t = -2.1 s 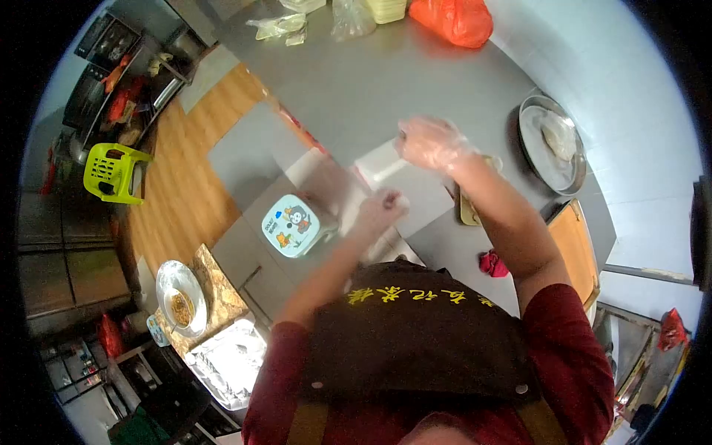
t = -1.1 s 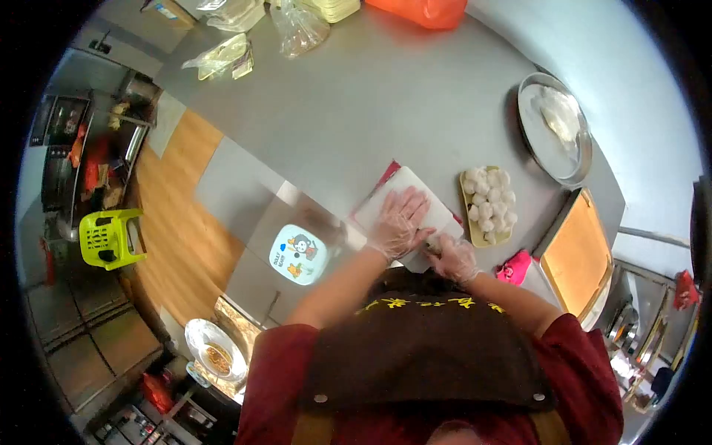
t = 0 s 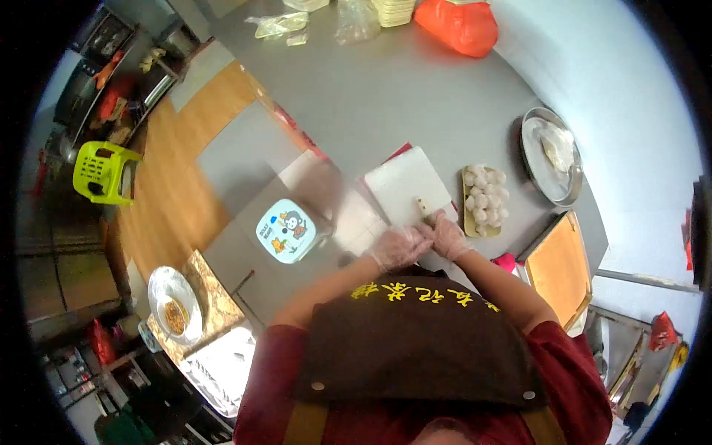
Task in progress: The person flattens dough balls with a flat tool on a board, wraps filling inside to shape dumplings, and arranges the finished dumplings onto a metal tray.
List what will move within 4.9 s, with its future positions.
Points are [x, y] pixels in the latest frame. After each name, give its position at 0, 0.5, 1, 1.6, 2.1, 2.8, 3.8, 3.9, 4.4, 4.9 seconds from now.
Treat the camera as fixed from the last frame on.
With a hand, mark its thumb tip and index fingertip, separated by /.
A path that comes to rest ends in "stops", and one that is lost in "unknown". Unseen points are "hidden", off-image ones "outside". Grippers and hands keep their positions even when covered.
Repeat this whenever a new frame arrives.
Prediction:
white dough press with wooden handle: [407, 187] [407, 188] [402, 168] [397, 173] [400, 191] [407, 191] stops
white dough piece: hidden hidden [408, 184] [409, 189] [381, 226] [249, 358] hidden hidden hidden hidden
left hand: [420, 246]/[415, 238] [418, 258]/[420, 243] [391, 198]/[376, 182] [405, 180]/[396, 173] [372, 226]/[376, 216] [246, 356]/[241, 352] [251, 370]/[247, 370] [257, 367]/[248, 367] [281, 296]/[282, 289] [355, 264]/[353, 259]
right hand: [420, 230]/[432, 217] [436, 216]/[443, 196] [412, 134]/[414, 131] [416, 141]/[416, 139] [421, 181]/[429, 156] [345, 267]/[339, 246] [310, 300]/[303, 286] [323, 297]/[320, 286] [490, 236]/[495, 227] [485, 202]/[487, 192]

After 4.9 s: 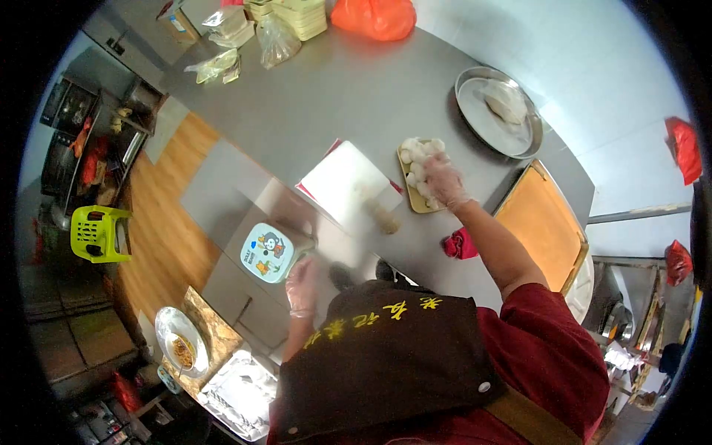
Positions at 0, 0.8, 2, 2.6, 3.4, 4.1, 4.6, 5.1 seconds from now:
white dough press with wooden handle: [348, 184] [345, 182] [352, 187] [353, 187] [351, 183] [332, 169] [332, 164] [328, 176]
white dough piece: hidden [338, 221] hidden hidden hidden [342, 179] [320, 177] [301, 217]
left hand: [310, 265]/[309, 261] [345, 228]/[342, 210] [361, 186]/[359, 170] [369, 191]/[366, 172] [376, 247]/[373, 231] [331, 208]/[329, 196] [318, 190]/[316, 186] [296, 212]/[299, 212]
right hand: [428, 174]/[427, 164] [373, 215]/[381, 202] [368, 213]/[378, 201] [369, 218]/[378, 204] [366, 221]/[373, 205] [323, 137]/[330, 131] [323, 130]/[325, 128] [340, 164]/[347, 155]

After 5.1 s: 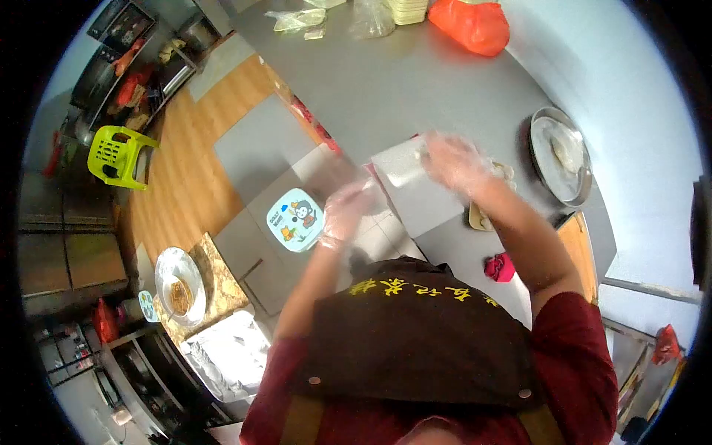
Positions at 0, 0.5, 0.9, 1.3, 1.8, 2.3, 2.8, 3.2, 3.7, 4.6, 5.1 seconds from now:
white dough press with wooden handle: [405, 167] [414, 184] [414, 184] [414, 184] [414, 184] [414, 184] [414, 184] [414, 184] [414, 184] [414, 184] [417, 175]
white dough piece: [373, 199] [399, 214] [358, 250] [268, 280] [199, 275] [195, 290] [202, 296] hidden hidden hidden hidden
white dough piece: hidden hidden hidden hidden hidden hidden hidden hidden hidden [496, 205] [417, 203]
left hand: [371, 193]/[372, 193] [380, 202]/[390, 197] [338, 256]/[339, 244] [265, 282]/[263, 277] [199, 272]/[204, 272] [196, 285]/[195, 285] [204, 294]/[205, 292] [217, 294]/[218, 291] [235, 271]/[237, 275] [470, 208]/[468, 197] [425, 210]/[423, 194]
right hand: [430, 161]/[436, 154] [432, 202]/[413, 206] [378, 236]/[371, 229] [353, 267]/[354, 261] [274, 286]/[284, 279] [280, 285]/[285, 279] [278, 285]/[288, 279] [276, 288]/[284, 281] [430, 203]/[435, 202] [511, 186]/[502, 185] [431, 225]/[443, 197]

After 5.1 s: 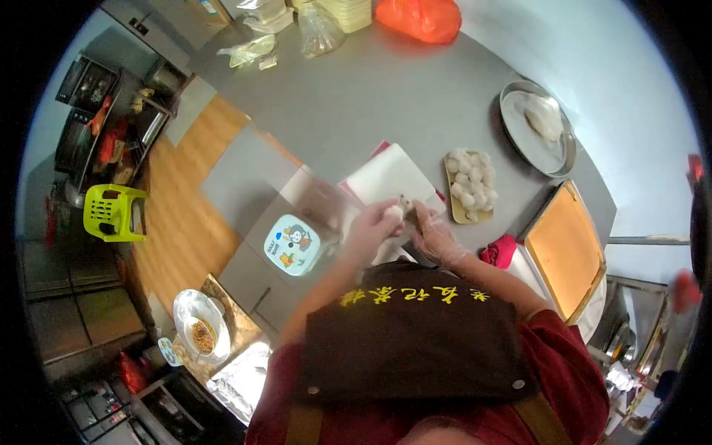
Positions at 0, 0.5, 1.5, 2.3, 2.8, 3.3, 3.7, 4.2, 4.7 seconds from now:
white dough press with wooden handle: [392, 184] [375, 172] [396, 187] [395, 190] [387, 184] [374, 169] stops
white dough piece: [394, 214] [386, 181] hidden hidden hidden [390, 182] stops
left hand: [400, 221]/[396, 204] [391, 192]/[382, 182] [412, 189]/[411, 169] [399, 188]/[392, 178] [414, 256]/[409, 243] [373, 206]/[361, 194] [368, 190]/[356, 190] [378, 182]/[367, 188] [377, 189]/[371, 186]
right hand: [413, 232]/[420, 201] [380, 148]/[390, 145] [413, 223]/[422, 213] [410, 218]/[424, 211] [412, 215]/[414, 195] [375, 137]/[378, 129] [378, 135]/[379, 134] [372, 133]/[373, 134] [375, 131]/[373, 130]

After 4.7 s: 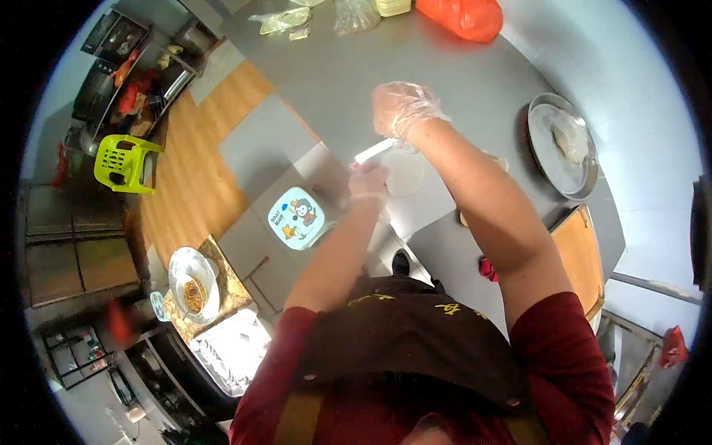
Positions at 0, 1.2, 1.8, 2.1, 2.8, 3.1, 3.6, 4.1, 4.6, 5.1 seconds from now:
white dough press with wooden handle: [385, 156] [404, 180] [404, 180] [404, 180] [404, 180] [404, 180] [403, 178] [388, 161] [406, 182] [408, 180]
white dough piece: [403, 174] [240, 250] [204, 257] hidden hidden hidden hidden hidden hidden hidden
white dough piece: hidden hidden hidden hidden [479, 199] [475, 216] [399, 238] [394, 177] hidden hidden
left hand: [388, 177]/[382, 172] [230, 245]/[232, 244] [206, 262]/[198, 257] [203, 260]/[206, 255] [328, 233]/[329, 228] [414, 241]/[414, 222] [402, 247]/[405, 230] [397, 185]/[393, 174] [419, 185]/[424, 173] [420, 177]/[420, 161]
right hand: [392, 116]/[391, 116] [397, 206]/[401, 184] [315, 230]/[315, 211] [379, 245]/[382, 239] [478, 201]/[484, 190] [492, 203]/[477, 200] [419, 217]/[427, 198] [398, 139]/[410, 139] [419, 215]/[433, 208] [419, 217]/[432, 211]

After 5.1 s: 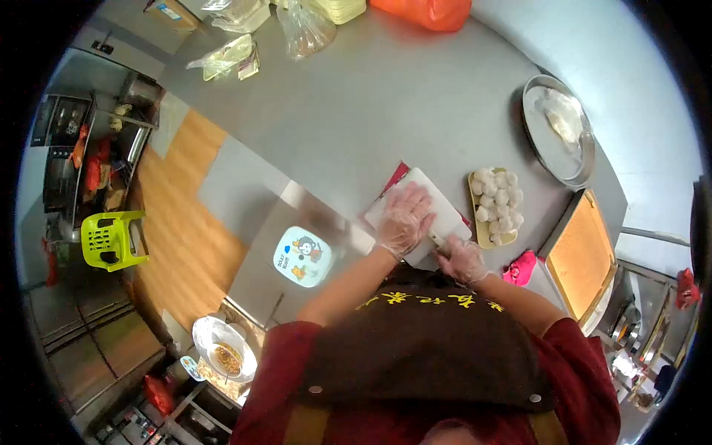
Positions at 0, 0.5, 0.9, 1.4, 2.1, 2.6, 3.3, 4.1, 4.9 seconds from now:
white dough press with wooden handle: [416, 214] [416, 213] [413, 209] [397, 222] [397, 215] [399, 219] [412, 232] [410, 243] [410, 243]
white dough piece: hidden hidden hidden [411, 218] [411, 218] [398, 223] [371, 313] [318, 426] hidden
left hand: [434, 218]/[429, 200] [429, 209]/[422, 195] [446, 289]/[443, 273] [433, 277]/[432, 262] [385, 218]/[371, 218] [391, 211]/[372, 208] [366, 313]/[367, 307] [311, 422]/[312, 419] [304, 391]/[300, 388]
right hand: [438, 255]/[450, 245] [437, 253]/[448, 242] [441, 258]/[439, 237] [416, 214]/[426, 196] [406, 185]/[404, 176] [404, 186]/[407, 183] [444, 254]/[447, 227] [350, 369]/[338, 360] [414, 331]/[415, 325]

